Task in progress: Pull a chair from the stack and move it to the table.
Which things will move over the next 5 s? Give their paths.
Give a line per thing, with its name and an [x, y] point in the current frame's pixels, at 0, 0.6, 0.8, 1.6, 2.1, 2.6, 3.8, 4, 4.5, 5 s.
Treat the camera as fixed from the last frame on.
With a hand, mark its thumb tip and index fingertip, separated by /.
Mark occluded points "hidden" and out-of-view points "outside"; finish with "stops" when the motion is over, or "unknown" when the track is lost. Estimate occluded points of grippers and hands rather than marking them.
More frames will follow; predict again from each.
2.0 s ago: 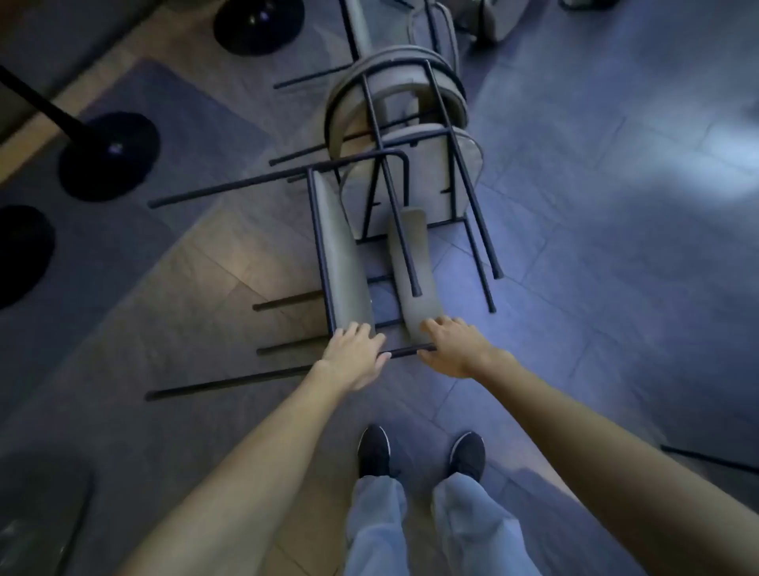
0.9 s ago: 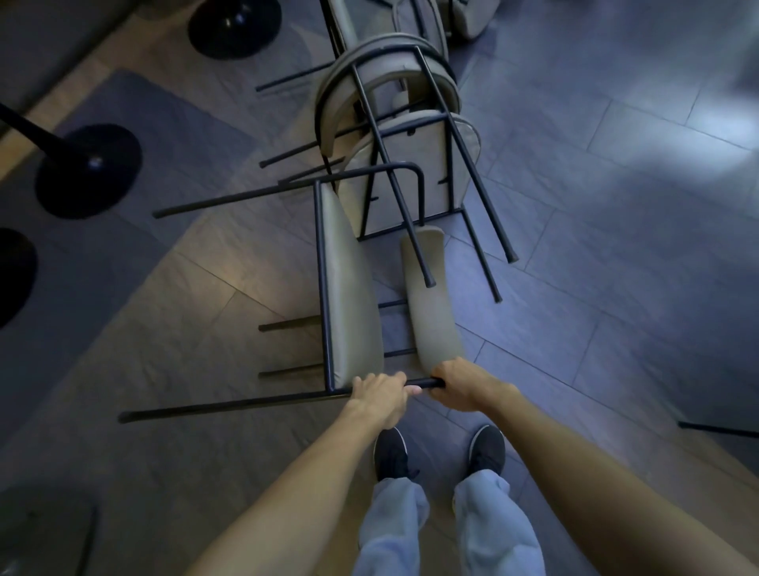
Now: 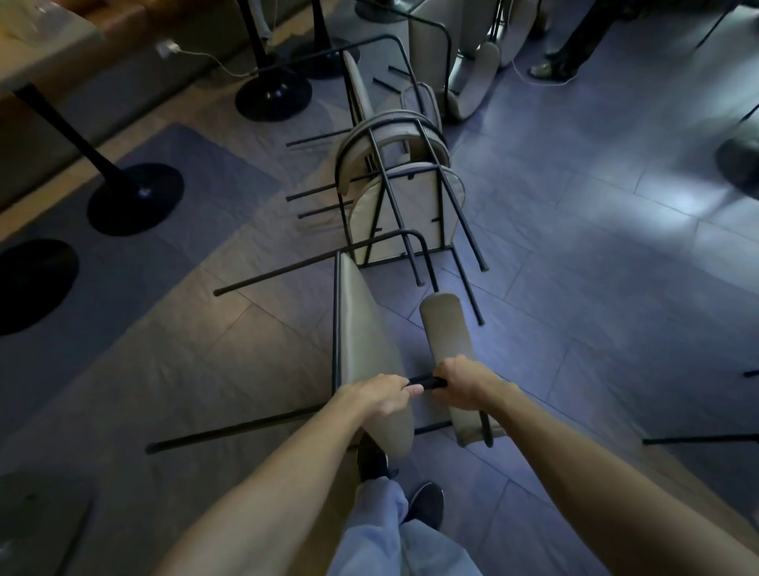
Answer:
beige padded chair with black metal frame: [377, 352] [339, 373] [308, 379] [275, 369] [266, 377] [261, 368] [252, 365] [253, 365] [260, 360] [277, 364]
left hand: [420, 383]/[406, 393] [360, 375]/[335, 396] [323, 370]/[300, 390] [264, 330]/[234, 351] [303, 337]/[300, 343] [289, 317]/[261, 322] [268, 389]/[252, 382] [275, 398]/[266, 386] [287, 439]/[293, 422] [329, 473]/[341, 463]
right hand: [436, 388]/[448, 395] [368, 380]/[380, 381] [333, 374]/[345, 374] [303, 382]/[316, 397] [311, 370]/[303, 371] [262, 368]/[266, 370] [266, 460]/[291, 423] [277, 462]/[291, 434] [277, 453]/[297, 432] [341, 498]/[338, 493]

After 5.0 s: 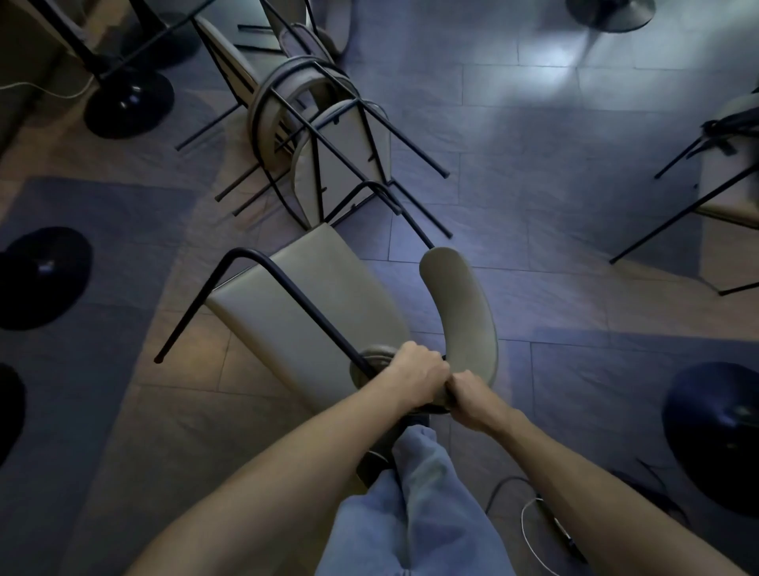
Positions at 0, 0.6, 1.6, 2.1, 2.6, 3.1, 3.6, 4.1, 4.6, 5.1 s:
beige padded chair with black metal frame: [334, 323] [347, 345] [329, 400] [291, 428] [237, 464] [237, 463] [226, 435] [133, 427] [33, 426] outside
left hand: [434, 378]/[438, 367] [448, 389]/[448, 393] [357, 474]/[357, 455] [307, 546]/[293, 511] outside/[275, 550] [305, 573]/[282, 553] [300, 509]/[276, 505] [217, 472]/[197, 473] [130, 449]/[110, 455] [35, 456]/[18, 466]
right hand: [449, 395]/[443, 395] [467, 419]/[459, 412] [395, 475]/[383, 454] [393, 508]/[382, 497] [304, 564]/[299, 551] [350, 506]/[324, 507] [334, 446]/[317, 455] [245, 410]/[230, 420] [147, 388]/[136, 406] [47, 400]/[39, 416]

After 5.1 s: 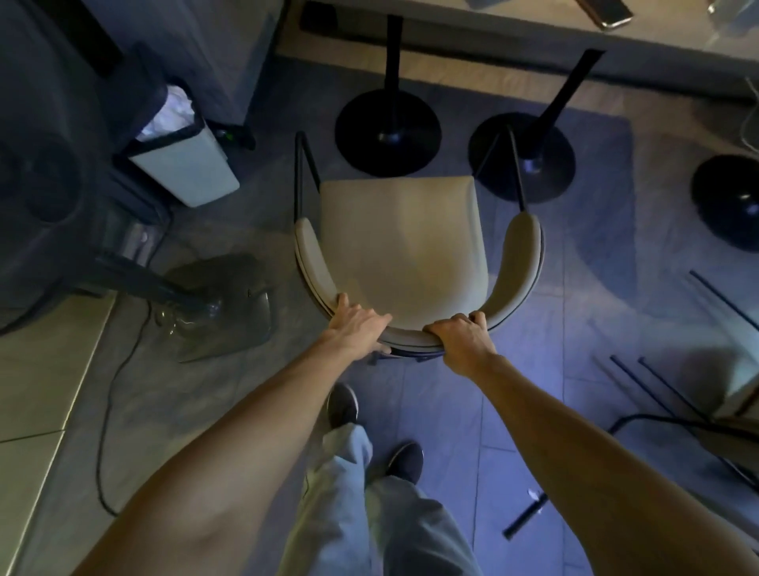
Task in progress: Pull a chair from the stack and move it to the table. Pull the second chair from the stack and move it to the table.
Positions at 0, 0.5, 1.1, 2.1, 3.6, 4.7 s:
beige padded chair with black metal frame: [406, 253] [355, 142] [331, 92] [330, 78] [322, 67] [336, 152]
left hand: [389, 346]/[379, 321] [341, 241]/[334, 229] [286, 173]/[289, 163] [310, 175]/[315, 161] [301, 159]/[310, 146] [612, 329]/[615, 301]
right hand: [443, 345]/[425, 334] [393, 247]/[379, 234] [375, 177]/[366, 170] [384, 168]/[373, 161] [366, 168]/[360, 163] [604, 328]/[643, 298]

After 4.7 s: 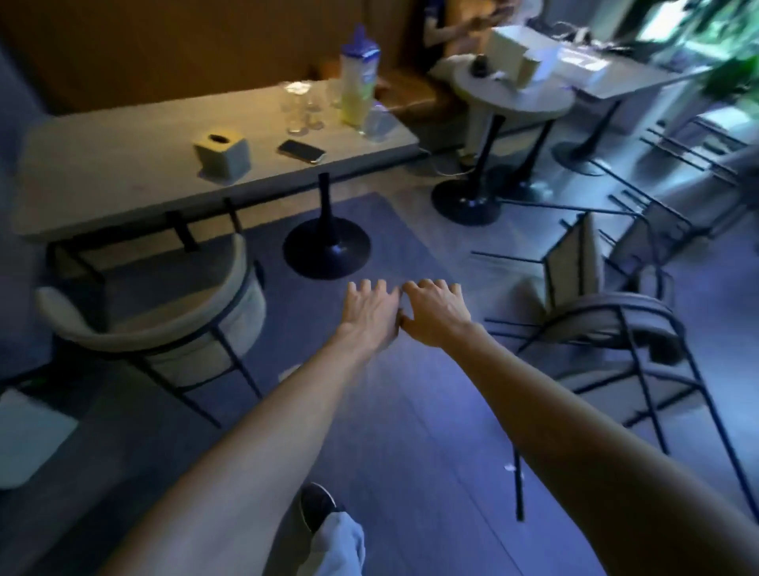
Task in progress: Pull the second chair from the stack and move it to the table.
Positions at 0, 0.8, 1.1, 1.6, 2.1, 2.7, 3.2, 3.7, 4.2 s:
beige padded chair with black metal frame: [617, 368] [617, 368] [617, 368] [617, 368] [617, 368] [617, 368] [624, 368] [622, 380] [645, 390]
left hand: [401, 309]/[394, 295] [732, 415]/[701, 395] [746, 374]/[713, 360] [732, 330]/[704, 327] [702, 322]/[677, 320] [674, 294]/[655, 289] [660, 311]/[636, 291] [655, 320]/[633, 303] [685, 330]/[657, 308]
right hand: [397, 311]/[404, 285] [748, 445]/outside outside outside outside [710, 311]/[700, 301] [667, 316]/[655, 293] [663, 324]/[651, 305] [694, 337]/[681, 310]

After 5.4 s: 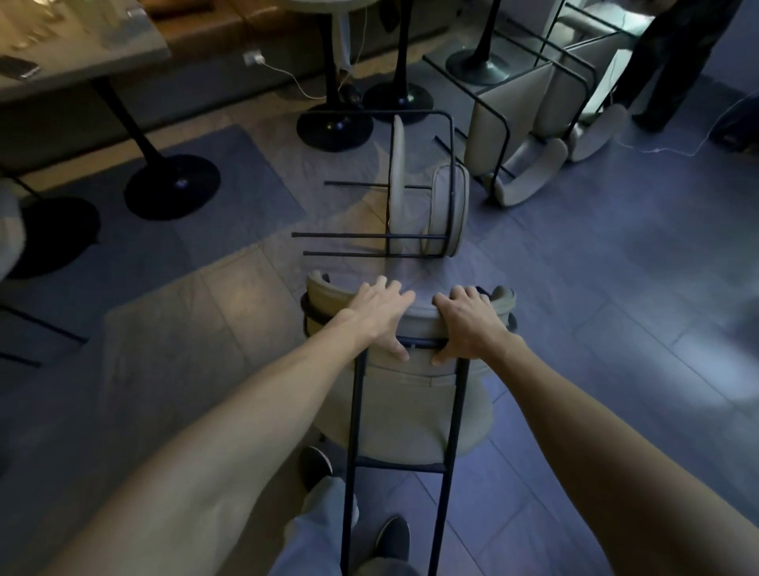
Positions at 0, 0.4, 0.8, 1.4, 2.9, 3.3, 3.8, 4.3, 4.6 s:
beige padded chair with black metal frame: [406, 392] [402, 450] [399, 484] [367, 500] [325, 471] [307, 444] [245, 383] [181, 312] [158, 275]
left hand: [408, 357]/[405, 298] [399, 447]/[383, 397] [404, 503]/[374, 465] [351, 539]/[323, 496] outside outside/[329, 574] [267, 475]/[257, 468] [163, 377]/[161, 370] [140, 324]/[136, 319]
right hand: [435, 362]/[438, 308] [430, 442]/[425, 393] [417, 516]/[420, 464] [369, 549]/[376, 492] outside [376, 573]/[359, 546] [295, 462]/[279, 449] [198, 356]/[189, 354] [163, 310]/[159, 307]

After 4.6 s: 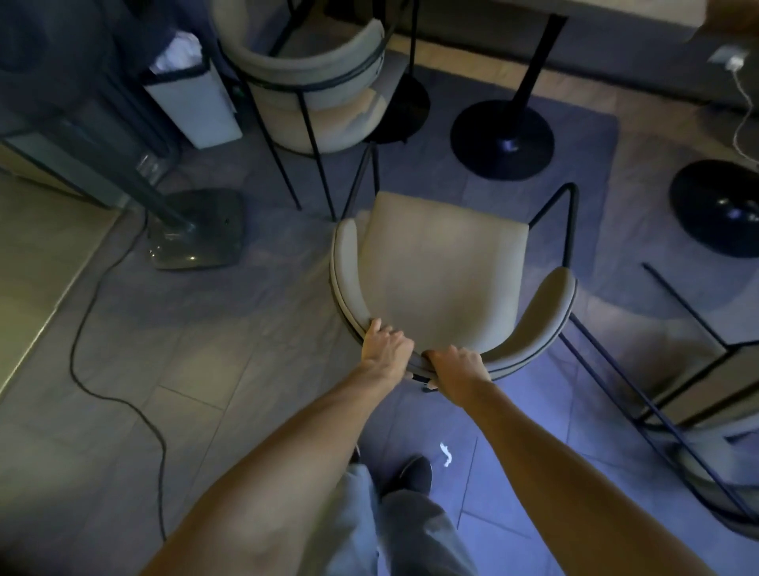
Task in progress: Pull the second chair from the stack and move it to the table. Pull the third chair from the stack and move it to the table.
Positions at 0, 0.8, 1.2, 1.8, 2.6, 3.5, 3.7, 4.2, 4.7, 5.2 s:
beige padded chair with black metal frame: [320, 86] [320, 86] [320, 86] [320, 86] [320, 86] [308, 74] [305, 68] [297, 48] outside outside
beige padded chair with black metal frame: [441, 276] [453, 107] [461, 77] [460, 60] [429, 35] [412, 47] [410, 48] [410, 49] [415, 38] [431, 35]
left hand: [404, 363]/[404, 346] [423, 194]/[425, 188] [424, 163]/[425, 157] [421, 149]/[420, 140] [389, 105]/[397, 88] [319, 67]/[315, 64] [316, 71]/[312, 68] [315, 76]/[310, 76] [352, 58]/[351, 51] [532, 78]/[527, 77]
right hand: [433, 375]/[431, 360] [443, 203]/[443, 197] [441, 172]/[444, 165] [434, 153]/[437, 146] [389, 117]/[398, 114] [379, 110]/[392, 88] [379, 114]/[391, 91] [380, 114]/[391, 92] [387, 105]/[399, 96] [522, 128]/[551, 108]

